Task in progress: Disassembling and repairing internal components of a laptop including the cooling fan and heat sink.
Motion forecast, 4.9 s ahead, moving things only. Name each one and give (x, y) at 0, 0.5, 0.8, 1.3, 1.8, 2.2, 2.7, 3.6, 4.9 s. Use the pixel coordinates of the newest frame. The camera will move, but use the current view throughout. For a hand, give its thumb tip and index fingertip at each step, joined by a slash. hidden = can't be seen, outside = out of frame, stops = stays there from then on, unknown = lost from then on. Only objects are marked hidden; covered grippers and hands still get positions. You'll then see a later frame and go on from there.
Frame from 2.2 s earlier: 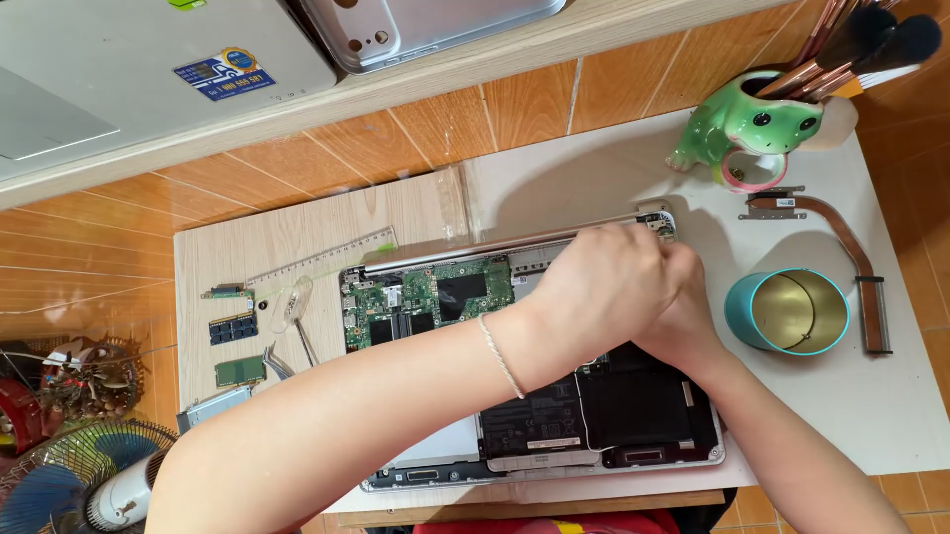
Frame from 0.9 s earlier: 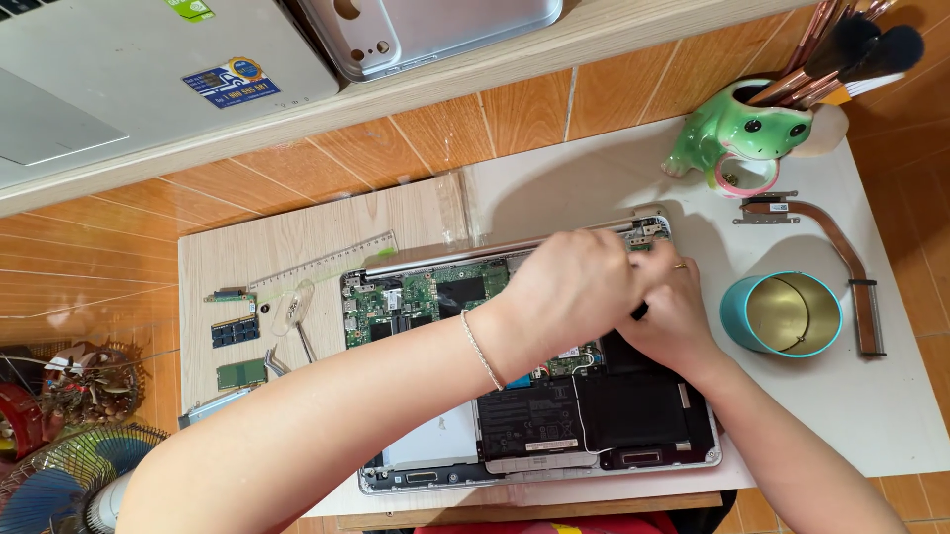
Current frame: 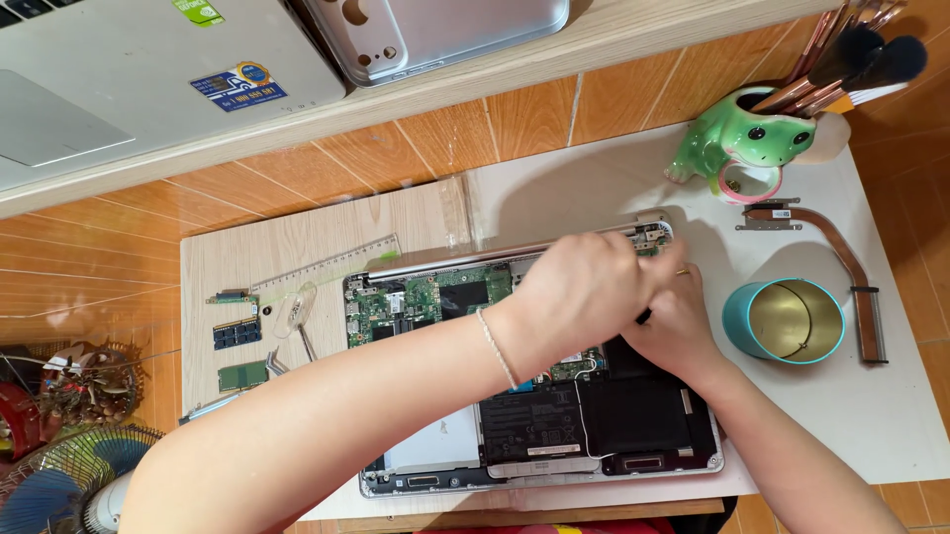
left hand: (632, 280)/(667, 244) (624, 293)/(661, 263) (618, 279)/(629, 233) (621, 281)/(635, 229) (621, 275)/(627, 226) (630, 289)/(647, 262) (624, 289)/(651, 261) (590, 285)/(585, 287) (607, 316)/(601, 314)

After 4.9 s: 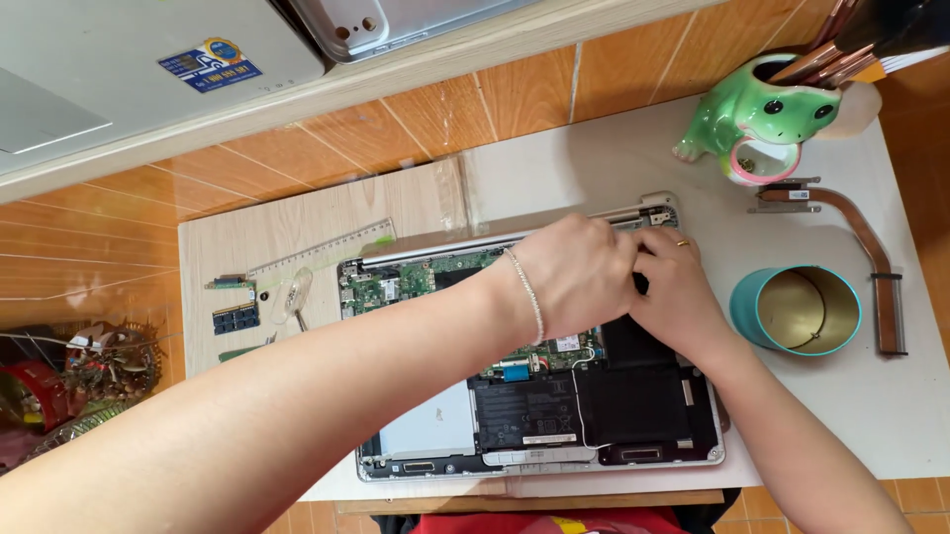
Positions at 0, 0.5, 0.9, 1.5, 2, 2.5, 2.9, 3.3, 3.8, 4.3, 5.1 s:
left hand: (606, 297)/(600, 294) (631, 306)/(633, 296) (622, 277)/(619, 269) (561, 259)/(552, 247) (590, 266)/(580, 256) (606, 260)/(602, 257) (589, 254)/(586, 237) (609, 251)/(615, 231) (594, 310)/(597, 301) (617, 305)/(663, 314) (580, 256)/(579, 257)
right hand: (620, 286)/(617, 261) (606, 297)/(613, 250) (603, 277)/(608, 255) (614, 273)/(594, 263) (616, 283)/(608, 274) (605, 287)/(600, 271) (613, 288)/(599, 275) (610, 284)/(604, 271) (611, 290)/(607, 268) (600, 293)/(602, 256) (593, 278)/(598, 265)

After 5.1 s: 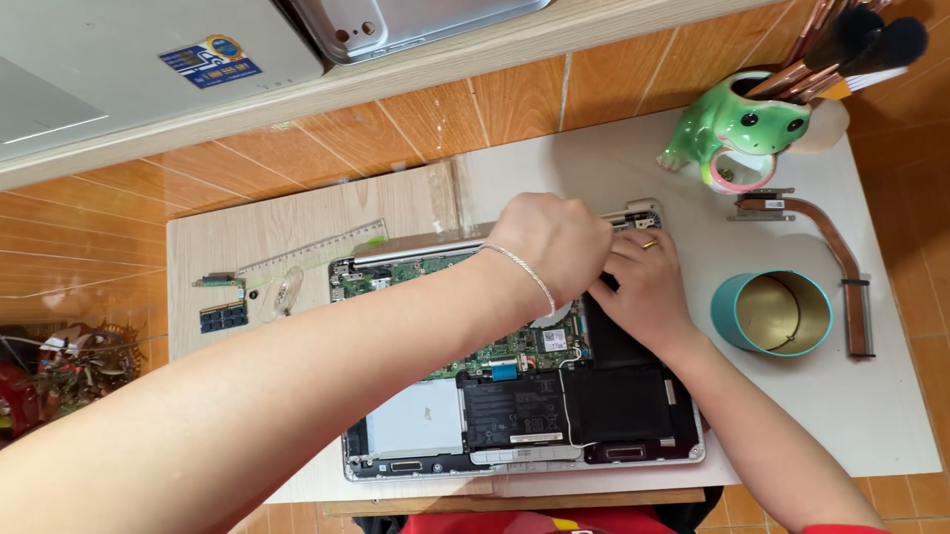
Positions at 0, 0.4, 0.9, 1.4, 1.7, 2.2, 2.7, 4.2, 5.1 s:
yellow and red screwdriver: hidden hidden hidden hidden hidden hidden hidden (574, 362) (537, 252)
left hand: (576, 257)/(575, 259) (588, 296)/(586, 286) (607, 287)/(629, 278) (611, 253)/(622, 251) (617, 298)/(612, 284) (611, 260)/(618, 243) (616, 273)/(618, 262) (529, 353)/(542, 308) (507, 281)/(503, 249)
right hand: (588, 280)/(593, 267) (599, 275)/(604, 266) (594, 282)/(601, 264) (585, 272)/(596, 259) (599, 281)/(600, 259) (585, 291)/(593, 256) (588, 286)/(597, 244) (591, 268)/(581, 248) (566, 289)/(570, 241)

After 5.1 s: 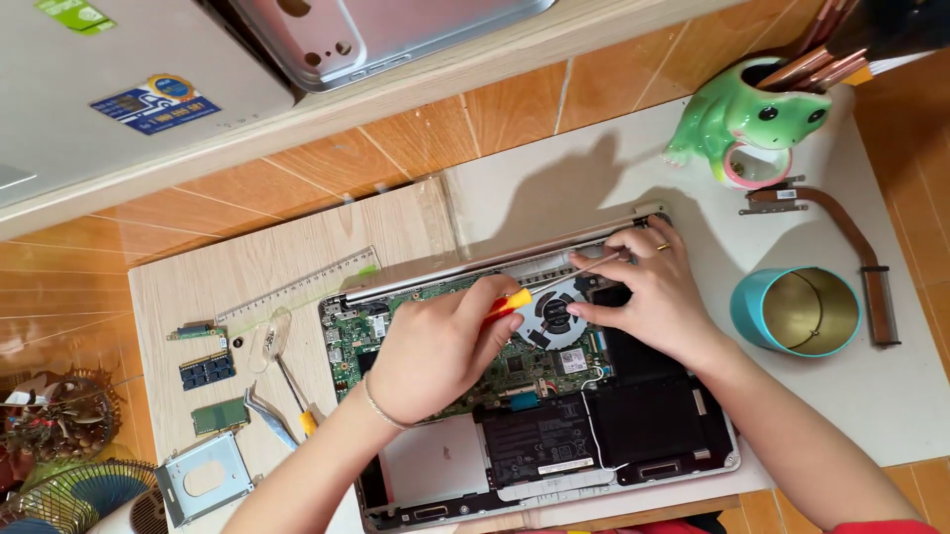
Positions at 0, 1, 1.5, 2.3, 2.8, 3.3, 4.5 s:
yellow and red screwdriver: (546, 285) (589, 275) hidden hidden hidden hidden hidden
left hand: (517, 320)/(508, 284) (587, 282)/(551, 288) (609, 281)/(605, 288) (650, 313)/(663, 302) (650, 310)/(659, 300) (634, 318)/(646, 309) (610, 304)/(612, 289)
right hand: (574, 311)/(574, 259) (582, 316)/(579, 268) (592, 301)/(596, 272) (601, 289)/(602, 252) (602, 295)/(602, 258) (601, 300)/(597, 265) (596, 294)/(594, 263)

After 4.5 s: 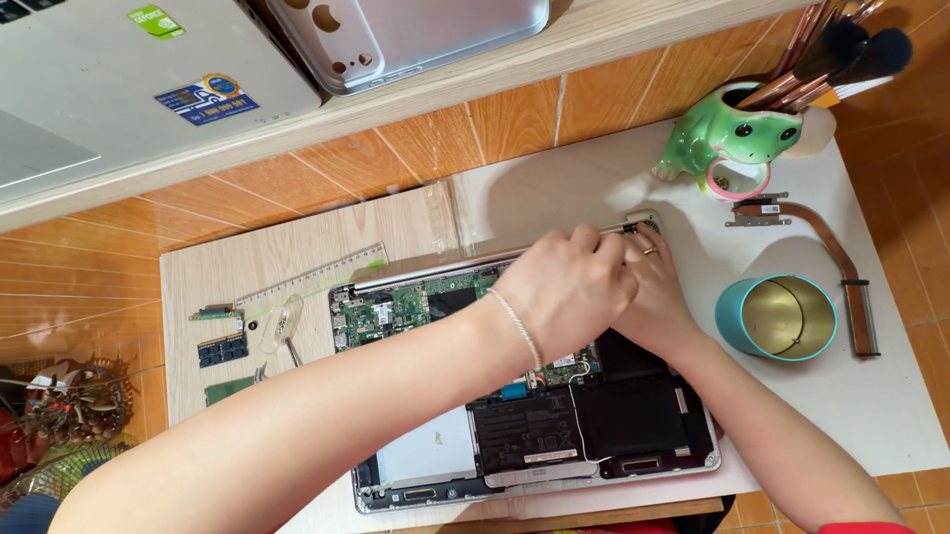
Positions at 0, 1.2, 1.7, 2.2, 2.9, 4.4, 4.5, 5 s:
yellow and red screwdriver: hidden (584, 397) (582, 394) (576, 394) (568, 386) (569, 381) (569, 380) (549, 371)
left hand: (597, 293)/(599, 281) (531, 378)/(539, 351) (526, 380)/(535, 348) (524, 375)/(531, 351) (522, 375)/(531, 352) (521, 377)/(530, 351) (521, 376)/(529, 350) (508, 378)/(519, 347)
right hand: (589, 292)/(587, 262) (580, 280)/(589, 277) (579, 280)/(584, 273) (579, 284)/(587, 279) (584, 272)/(573, 248) (578, 273)/(580, 274) (580, 271)/(581, 278) (593, 275)/(588, 281)

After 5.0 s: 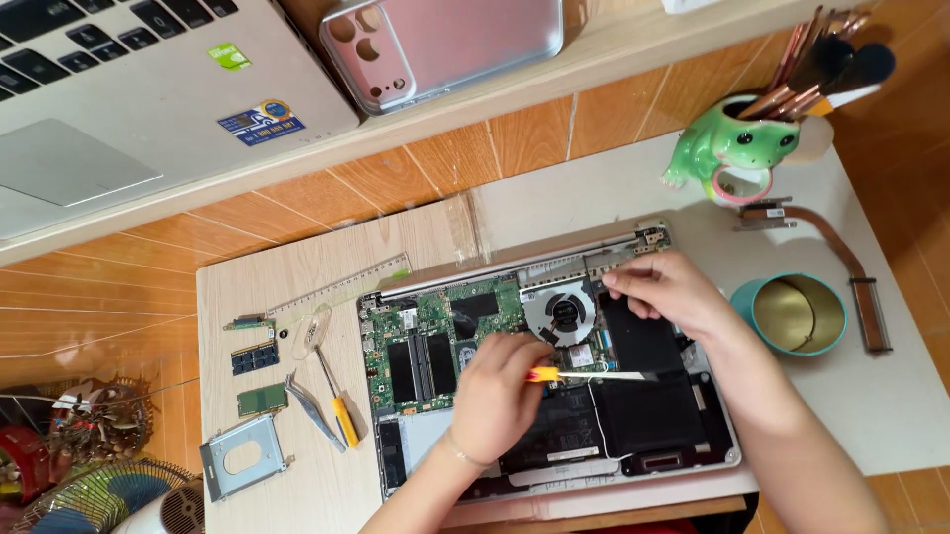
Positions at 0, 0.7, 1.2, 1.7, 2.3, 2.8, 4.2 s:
yellow and red screwdriver: (576, 375) (406, 344) (353, 365) stops
yellow and black screwdriver: (335, 396) (335, 396) (335, 396) (344, 440) (580, 300) (584, 299) hidden
left hand: (537, 383)/(548, 353) (414, 352)/(404, 334) (324, 389)/(309, 383) (363, 412)/(371, 391) (554, 345)/(564, 311) (557, 342)/(567, 307) (434, 324)/(429, 307)

